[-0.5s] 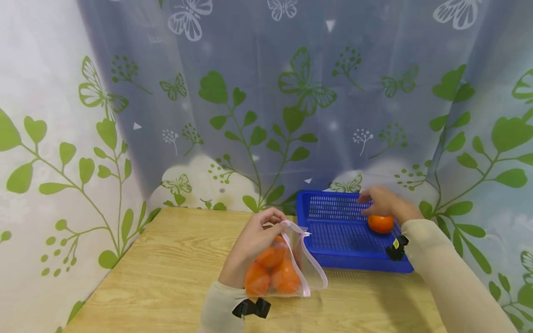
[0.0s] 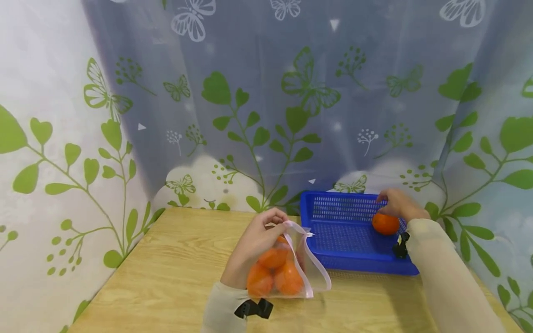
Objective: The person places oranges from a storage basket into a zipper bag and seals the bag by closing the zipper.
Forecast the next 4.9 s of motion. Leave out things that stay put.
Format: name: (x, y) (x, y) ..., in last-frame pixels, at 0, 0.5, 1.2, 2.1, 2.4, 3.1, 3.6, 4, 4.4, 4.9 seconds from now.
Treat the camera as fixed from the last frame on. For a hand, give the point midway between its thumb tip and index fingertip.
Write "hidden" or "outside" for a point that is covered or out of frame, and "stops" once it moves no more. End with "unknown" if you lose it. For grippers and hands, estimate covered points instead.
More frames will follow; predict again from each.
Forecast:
orange: (386, 223) (385, 222) (380, 226) (380, 228) (379, 228) (380, 222) (377, 221) (371, 222) (366, 222) (366, 224)
right hand: (373, 205) (375, 213) (371, 218) (369, 223) (368, 222) (367, 213) (365, 212) (360, 214) (355, 214) (355, 217)

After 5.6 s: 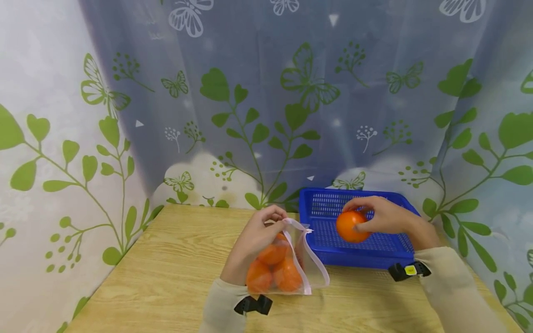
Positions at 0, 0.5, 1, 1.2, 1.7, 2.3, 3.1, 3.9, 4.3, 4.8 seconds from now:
orange: (353, 226) (349, 232) (348, 233) (347, 232) (347, 235) (347, 238) (330, 247) (316, 262) (310, 266) (301, 274)
right hand: (344, 219) (341, 225) (342, 227) (342, 226) (343, 228) (342, 231) (326, 241) (311, 254) (303, 259) (301, 257)

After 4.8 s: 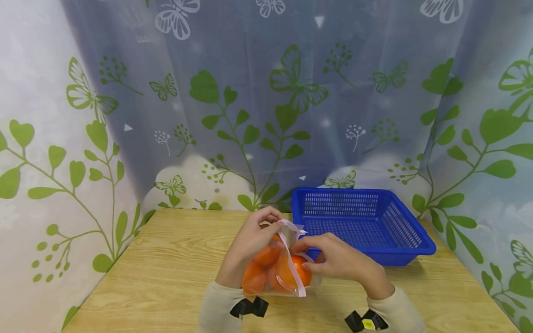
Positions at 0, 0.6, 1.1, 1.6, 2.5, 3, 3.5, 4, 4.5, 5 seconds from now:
clear zipper bag with oranges: (279, 263) (279, 263) (279, 265) (277, 269) (270, 270) (266, 258) (265, 242) (266, 235) (262, 225) (260, 230)
orange: (294, 273) (296, 274) (296, 276) (294, 282) (276, 293) (269, 276) (257, 249) (252, 245) (243, 229) (235, 224)
left hand: (284, 221) (284, 221) (284, 221) (281, 224) (266, 219) (255, 209) (257, 223) (248, 241) (232, 223) (220, 206)
right hand: (294, 256) (302, 248) (305, 232) (297, 237) (300, 224) (292, 208) (290, 191) (295, 188) stops

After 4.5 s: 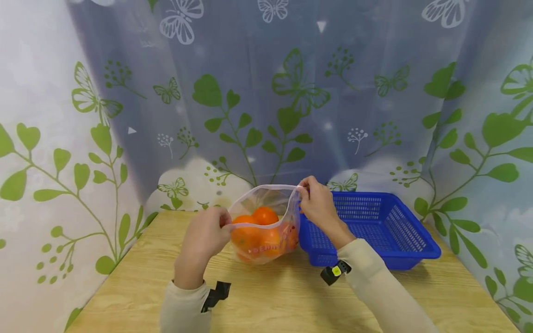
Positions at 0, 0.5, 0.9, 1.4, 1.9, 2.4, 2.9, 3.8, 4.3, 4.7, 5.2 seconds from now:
clear zipper bag with oranges: (264, 228) (262, 233) (260, 238) (254, 238) (256, 238) (253, 240) (254, 240) (255, 235) (257, 233) (255, 230) (245, 234)
orange: (245, 231) (238, 227) (233, 228) (228, 230) (228, 235) (216, 236) (220, 237) (226, 239) (228, 229) (232, 225) (217, 225)
left hand: (235, 226) (223, 208) (216, 203) (211, 208) (252, 191) (282, 194) (270, 199) (251, 206) (231, 207) (210, 206) (195, 202)
right hand: (297, 187) (298, 189) (305, 195) (297, 199) (281, 196) (281, 195) (280, 194) (290, 190) (299, 189) (303, 188) (296, 192)

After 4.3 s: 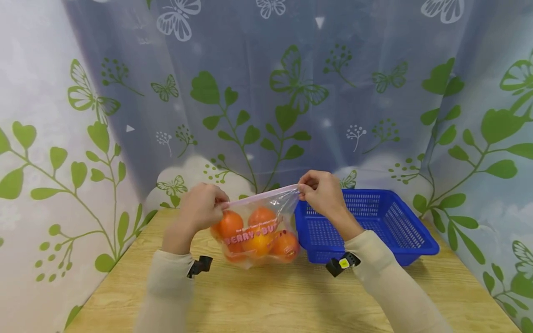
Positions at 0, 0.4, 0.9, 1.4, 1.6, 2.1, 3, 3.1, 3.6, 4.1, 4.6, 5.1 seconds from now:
clear zipper bag with oranges: (256, 230) (254, 228) (244, 231) (239, 236) (237, 240) (241, 247) (241, 251) (240, 251) (234, 248) (235, 247) (236, 247) (239, 250)
orange: (227, 227) (231, 222) (216, 222) (213, 228) (210, 232) (213, 229) hidden hidden hidden hidden hidden hidden
left hand: (230, 204) (209, 204) (194, 200) (193, 206) (190, 209) (196, 203) (228, 216) (230, 217) (238, 222) (240, 221) (244, 225) (235, 220)
right hand: (298, 186) (302, 185) (295, 189) (288, 200) (287, 203) (283, 202) (263, 229) (255, 228) (247, 241) (254, 244) (260, 245) (263, 254)

